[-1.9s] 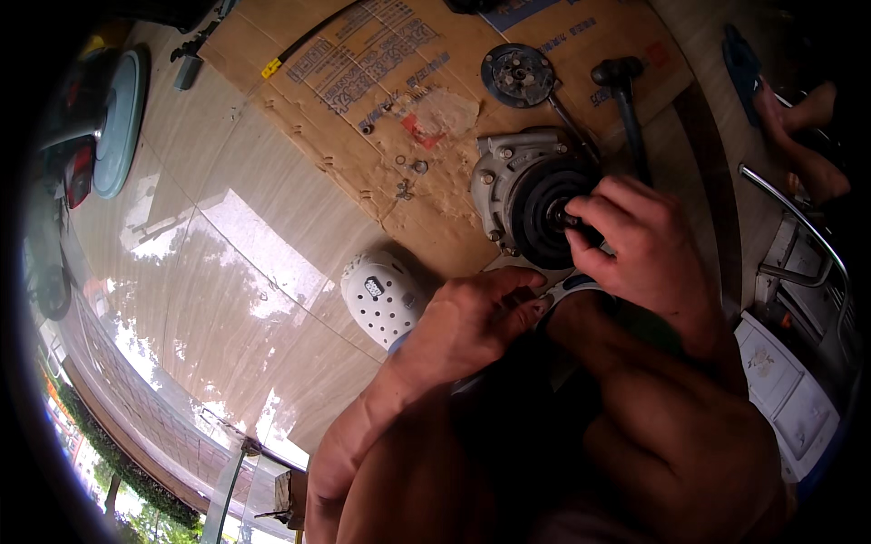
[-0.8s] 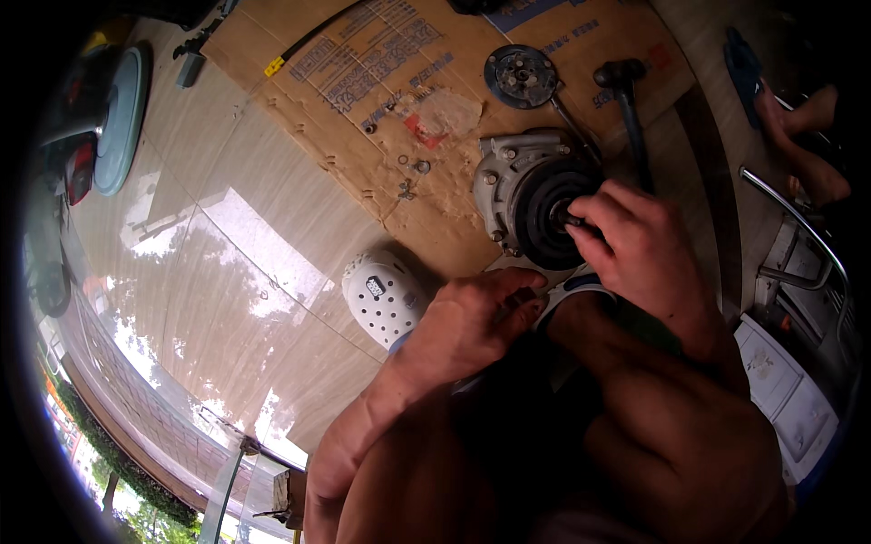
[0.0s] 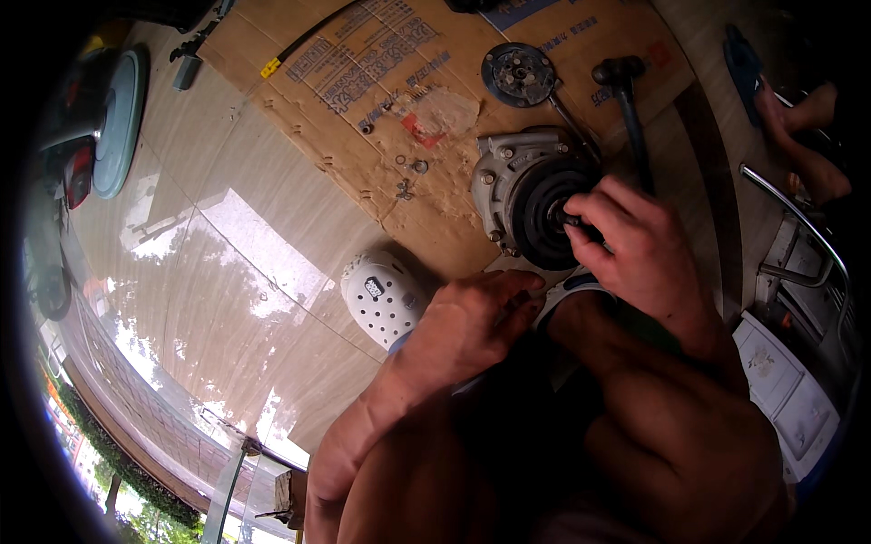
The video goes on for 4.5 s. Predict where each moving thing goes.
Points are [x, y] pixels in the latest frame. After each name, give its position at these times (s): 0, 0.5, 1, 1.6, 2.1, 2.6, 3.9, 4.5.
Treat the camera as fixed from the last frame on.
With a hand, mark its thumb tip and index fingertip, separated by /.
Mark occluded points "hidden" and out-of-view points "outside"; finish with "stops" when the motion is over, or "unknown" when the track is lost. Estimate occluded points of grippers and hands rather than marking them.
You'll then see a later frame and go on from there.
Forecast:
round dark metal clutch plate: [519, 75] [519, 75] [522, 75] [518, 76] [573, 103] [546, 164] [539, 143] [525, 153]
small metal nut: hidden hidden hidden hidden [579, 108] [556, 169] hidden hidden
left hand: [533, 303]/[535, 284] [535, 301]/[534, 282] [519, 309]/[522, 288] [499, 318]/[511, 294] [448, 102]/[470, 98] [485, 165]/[509, 145] [506, 174]/[511, 135] [479, 175]/[493, 143]
right hand: [582, 226]/[580, 208] [585, 228]/[581, 205] [529, 112]/[542, 40] [513, 107]/[527, 39] [579, 169]/[597, 39] [566, 197]/[575, 129] [561, 165]/[577, 136] [566, 166]/[575, 149]

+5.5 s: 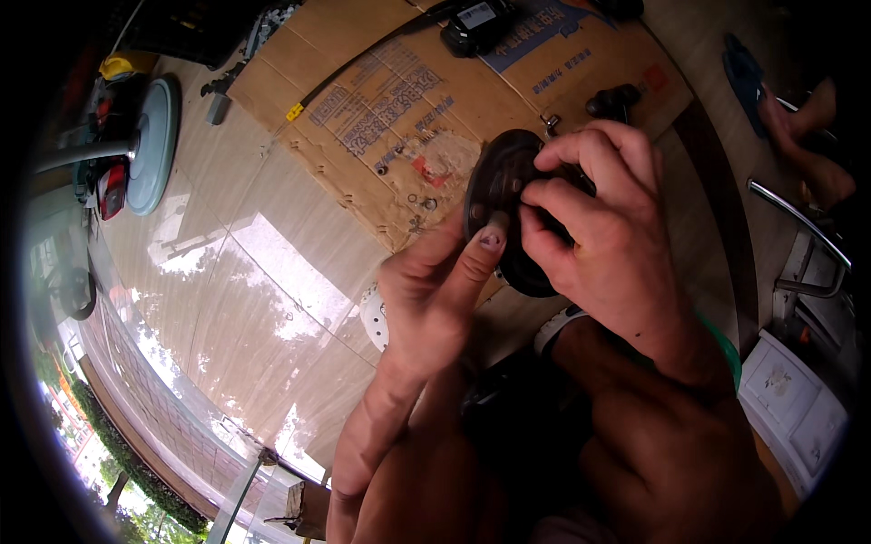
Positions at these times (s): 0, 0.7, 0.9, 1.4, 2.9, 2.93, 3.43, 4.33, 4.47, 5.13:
round dark metal clutch plate: [517, 197] [519, 207] [537, 234] [563, 265] [581, 303] [581, 301] [540, 257] [544, 250] stops
small metal nut: hidden [624, 183] [637, 200] hidden hidden hidden hidden hidden hidden hidden
left hand: [493, 234]/[492, 192] [478, 221]/[496, 197] [494, 230]/[514, 224] [530, 271]/[548, 252] [546, 320]/[557, 300] [545, 318]/[556, 300] [508, 268]/[492, 237] [517, 280]/[489, 222] [539, 306]/[509, 203] [535, 311]/[508, 204]
right hand: [543, 210]/[541, 191] [635, 186]/[623, 171] [644, 200]/[638, 192] [620, 245]/[605, 238] [631, 303]/[622, 303] [633, 302]/[623, 303] [596, 251]/[593, 261] [594, 245]/[592, 249] [595, 241]/[594, 242] [594, 252]/[596, 264]

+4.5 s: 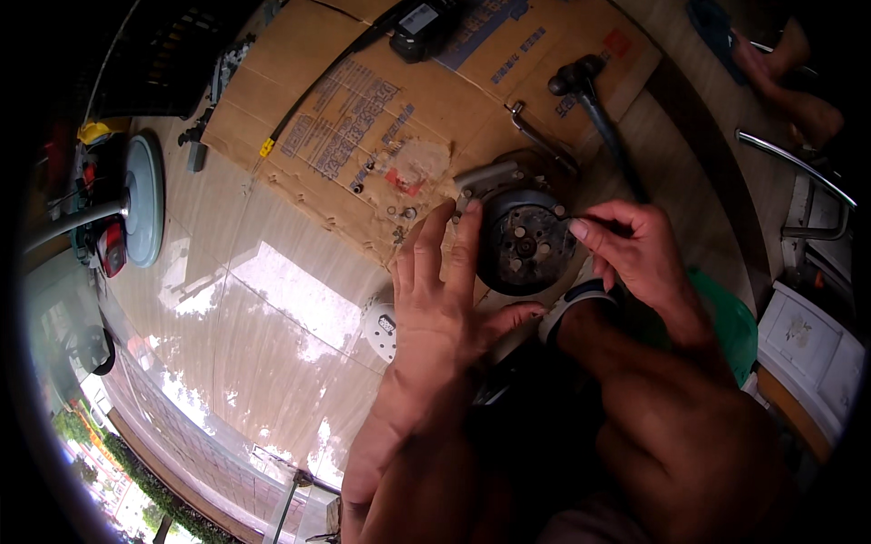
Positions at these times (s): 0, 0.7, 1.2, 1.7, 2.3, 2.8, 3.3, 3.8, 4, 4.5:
left hand: [524, 300]/[471, 205] [522, 305]/[472, 205] [522, 301]/[476, 208] [516, 308]/[478, 216] [506, 302]/[473, 216] [522, 307]/[467, 208] [524, 299]/[472, 204] stops
right hand: [573, 225]/[573, 225] [573, 236]/[579, 248] [570, 235]/[577, 241] [572, 227]/[574, 233] [572, 240]/[582, 256] [566, 223]/[569, 223] [570, 229]/[567, 212] [569, 223]/[565, 210] [571, 222]/[568, 209] [567, 219]/[566, 203]

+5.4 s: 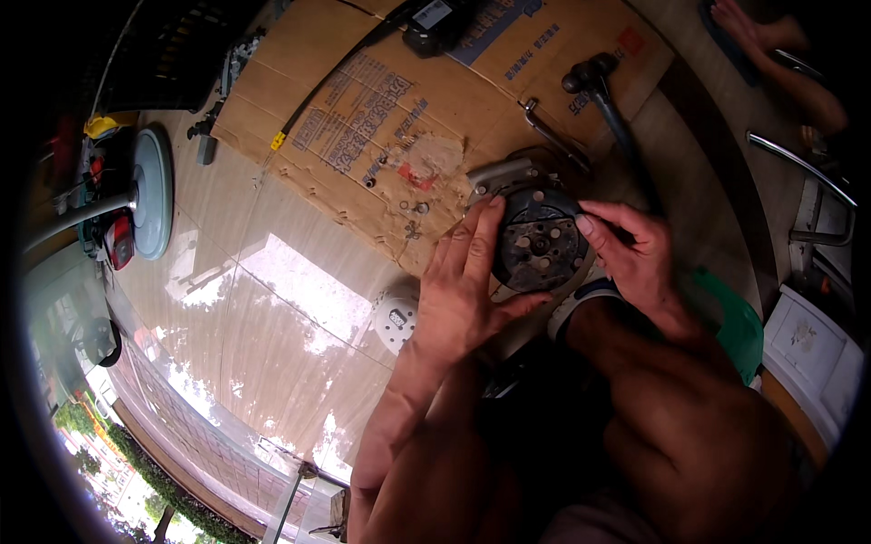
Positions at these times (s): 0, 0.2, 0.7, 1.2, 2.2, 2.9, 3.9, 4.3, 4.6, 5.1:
left hand: [537, 297]/[491, 197] [539, 297]/[491, 199] [549, 295]/[484, 201] [554, 295]/[480, 210] [486, 189]/[466, 173] [490, 189]/[475, 176] [501, 180]/[477, 171] [508, 178]/[484, 168] [501, 181]/[477, 168] [505, 180]/[486, 167]
right hand: [582, 222]/[577, 204] [582, 220]/[577, 203] [576, 212]/[571, 194] [572, 205]/[569, 187] [554, 147]/[551, 136] [555, 149]/[553, 138] [564, 152]/[562, 141] [571, 155]/[567, 144] stops

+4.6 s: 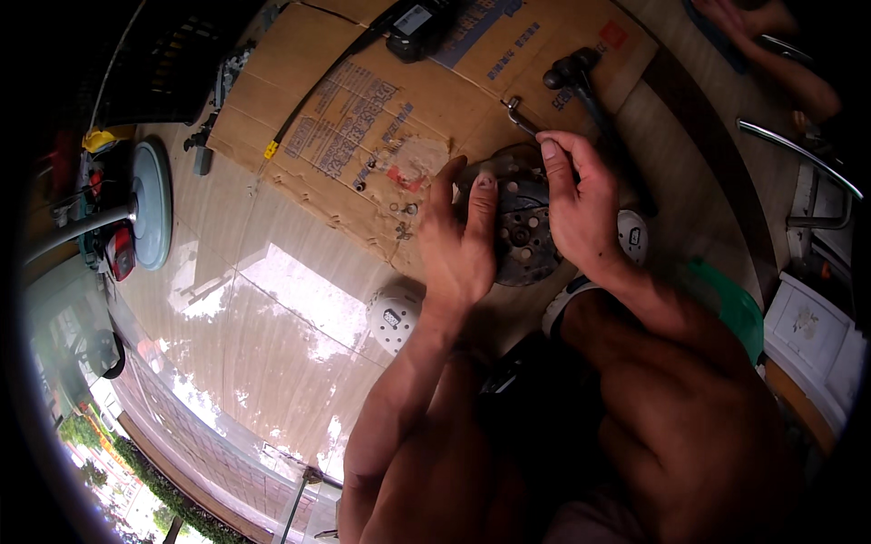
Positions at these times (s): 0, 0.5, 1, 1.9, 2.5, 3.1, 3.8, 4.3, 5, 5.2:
left hand: [483, 177]/[462, 166] [487, 176]/[470, 165] [488, 178]/[473, 169] [483, 177]/[469, 166] [488, 179]/[476, 166] [484, 179]/[474, 166] [485, 176]/[470, 165] [488, 171]/[474, 158] [495, 172]/[484, 164] [499, 170]/[483, 159]
right hand: [548, 144]/[544, 135] [553, 148]/[549, 138] [553, 148]/[548, 139] [541, 148]/[538, 141] [546, 145]/[541, 139] [542, 145]/[539, 136] [549, 147]/[546, 140] [554, 145]/[550, 137] [558, 149]/[554, 140] [559, 159]/[555, 149]

